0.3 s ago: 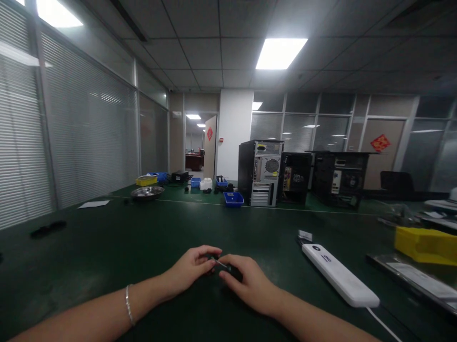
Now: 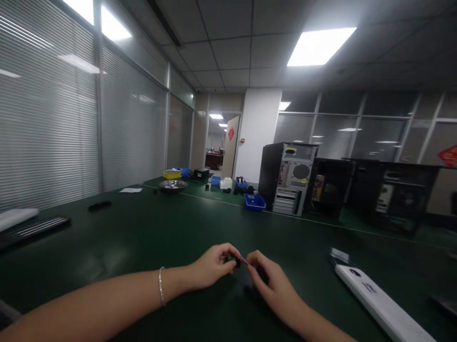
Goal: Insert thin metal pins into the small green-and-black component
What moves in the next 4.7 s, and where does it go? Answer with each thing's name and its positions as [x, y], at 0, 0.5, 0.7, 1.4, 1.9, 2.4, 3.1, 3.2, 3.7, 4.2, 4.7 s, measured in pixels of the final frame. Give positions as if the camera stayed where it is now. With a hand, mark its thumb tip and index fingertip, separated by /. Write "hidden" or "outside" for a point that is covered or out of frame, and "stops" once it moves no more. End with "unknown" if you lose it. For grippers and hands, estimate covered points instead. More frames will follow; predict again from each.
small screwdriver with green-and-black handle: [253, 268] [250, 268] [250, 267] [254, 268] [254, 268] [261, 261] [249, 277] [249, 275] [253, 273] [249, 273] [256, 270]
small black plastic housing: [235, 260] [230, 260] [230, 261] [236, 262] [239, 262] [238, 277] [231, 271] [232, 271] [234, 274] [234, 277] [239, 266]
small green circuit board: [235, 258] [231, 257] [231, 257] [234, 258] [238, 258] [239, 275] [239, 278] [239, 278] [244, 278] [242, 277] [248, 267]
left hand: [239, 265]/[243, 259] [239, 266]/[243, 257] [238, 266]/[242, 259] [240, 268]/[246, 261] [242, 262]/[247, 258] [241, 282]/[247, 276] [239, 291]/[243, 275] [239, 290]/[244, 274] [240, 292]/[245, 273] [243, 294]/[244, 276] [245, 285]/[247, 263]
right hand: [249, 267]/[246, 270] [247, 270]/[246, 277] [247, 271]/[244, 275] [248, 269]/[247, 277] [250, 267]/[248, 273] [255, 260]/[252, 263] [247, 284]/[235, 276] [247, 285]/[236, 276] [247, 288]/[241, 274] [246, 287]/[240, 275] [250, 276]/[246, 266]

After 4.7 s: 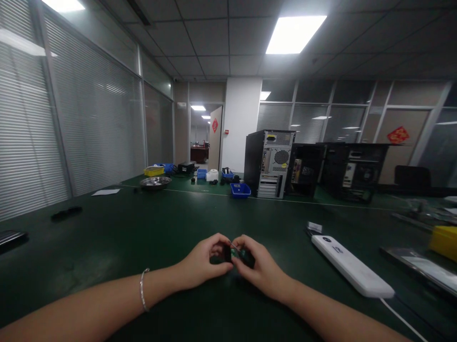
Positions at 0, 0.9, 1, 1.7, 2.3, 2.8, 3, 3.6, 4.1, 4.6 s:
small screwdriver with green-and-black handle: [242, 254] [243, 252] [244, 253] [242, 254] [242, 257] [243, 251] [245, 250] [248, 244] [243, 244] [247, 246]
small black plastic housing: [226, 253] [226, 251] [226, 250] [227, 246] [220, 241] [228, 250] [228, 247] [231, 244] [230, 241] [229, 237]
small green circuit board: [234, 253] [232, 251] [231, 251] [230, 248] [231, 250] [231, 251] [231, 249] [235, 247] [233, 244] [230, 238]
left hand: [232, 269]/[234, 249] [231, 268]/[231, 246] [231, 266]/[231, 244] [229, 249]/[233, 236] [222, 242]/[228, 234] [230, 252]/[234, 245] [230, 251]/[236, 243] [235, 250]/[241, 241] [233, 248]/[235, 239] [229, 239]/[231, 237]
right hand: [236, 261]/[233, 252] [233, 261]/[230, 252] [234, 260]/[230, 250] [235, 258]/[229, 242] [235, 260]/[229, 258] [235, 253]/[233, 248] [235, 252]/[234, 250] [239, 250]/[242, 246] [236, 247]/[235, 241] [240, 248]/[234, 243]

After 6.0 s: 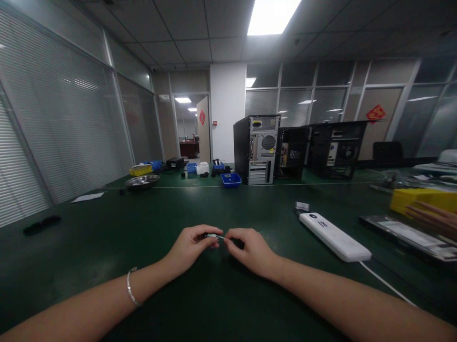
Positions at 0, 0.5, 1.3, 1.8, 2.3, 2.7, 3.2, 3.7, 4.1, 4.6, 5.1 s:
small black plastic housing: [211, 237] [212, 238] [220, 232] [214, 230] [210, 234] [211, 237] [211, 236] [210, 236] [211, 238] [213, 247] [217, 257]
left hand: [217, 239]/[224, 233] [219, 240]/[224, 235] [219, 242]/[222, 230] [215, 235]/[218, 229] [215, 239]/[221, 234] [217, 241]/[223, 236] [217, 240]/[224, 236] [217, 239]/[223, 234] [219, 241]/[224, 236] [216, 244]/[218, 240] [216, 250]/[217, 240]

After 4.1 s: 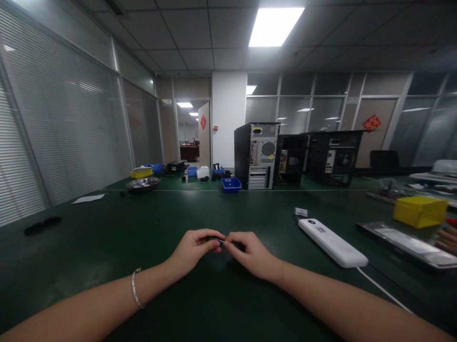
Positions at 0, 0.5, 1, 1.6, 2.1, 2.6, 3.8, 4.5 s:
small screwdriver with green-and-black handle: [233, 243] [236, 238] [234, 241] [238, 245] [238, 235] [233, 240] [231, 247] [232, 246]
small black plastic housing: [214, 240] [214, 250] [218, 259] [216, 256] [217, 244] [220, 249] stops
small green circuit board: hidden hidden hidden [230, 254] [229, 240] [224, 246] stops
left hand: [221, 244]/[226, 239] [218, 247]/[220, 242] [218, 252]/[219, 243] [222, 271]/[221, 254] [220, 257]/[224, 238] [224, 265]/[228, 242] stops
right hand: [226, 245]/[223, 253] [229, 239]/[228, 247] [228, 244]/[225, 245] [232, 264]/[230, 250] [232, 248]/[229, 240] [227, 253]/[224, 243] [227, 259]/[222, 247] [227, 257]/[222, 246]

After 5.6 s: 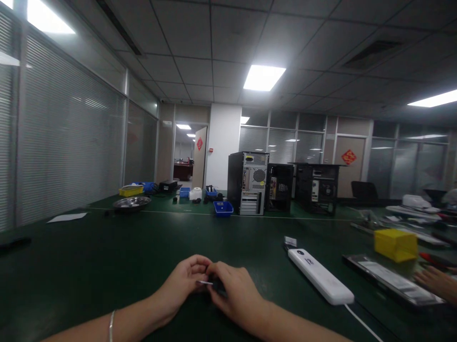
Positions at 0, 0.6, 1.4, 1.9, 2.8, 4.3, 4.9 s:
small screwdriver with green-and-black handle: [215, 285] [217, 286] [224, 273] [223, 277] [223, 279] [222, 274] [223, 274]
small black plastic housing: [210, 279] [194, 261] [202, 273] [201, 268] stops
left hand: [213, 279]/[214, 268] [197, 253]/[203, 251] [206, 262]/[211, 268] [208, 277]/[211, 268] [208, 280]/[212, 271] [209, 278]/[208, 258] [206, 275]/[215, 259]
right hand: [213, 291]/[206, 279] [212, 296]/[206, 272] [220, 275]/[216, 278] [220, 278]/[218, 285] [216, 281]/[213, 290] [216, 275]/[207, 270] [218, 275]/[210, 273]

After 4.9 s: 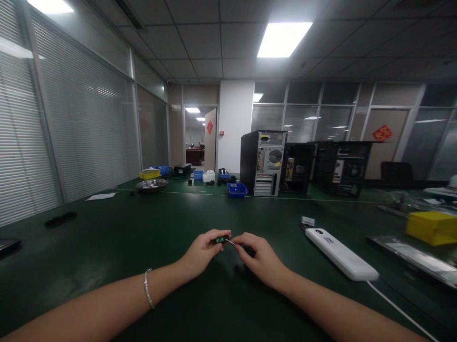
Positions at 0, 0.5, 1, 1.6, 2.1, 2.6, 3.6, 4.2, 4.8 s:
small black plastic housing: [220, 239] [225, 247] [228, 248] [227, 262] [222, 258] [223, 247] [226, 252] [226, 247] [228, 249]
small green circuit board: [220, 240] [226, 246] hidden hidden [229, 259] [231, 253] [230, 251] [231, 246] [232, 244]
left hand: [226, 247]/[234, 233] [227, 248]/[235, 243] [227, 249]/[235, 244] [229, 255]/[236, 262] [234, 273]/[225, 255] [226, 258]/[228, 240] [233, 267]/[233, 243] [232, 263]/[232, 238] [232, 248]/[236, 242]
right hand: [237, 248]/[228, 245] [237, 251]/[230, 254] [236, 250]/[230, 256] [239, 247]/[232, 252] [238, 259]/[235, 252] [236, 259]/[236, 255] [234, 255]/[238, 253] stops

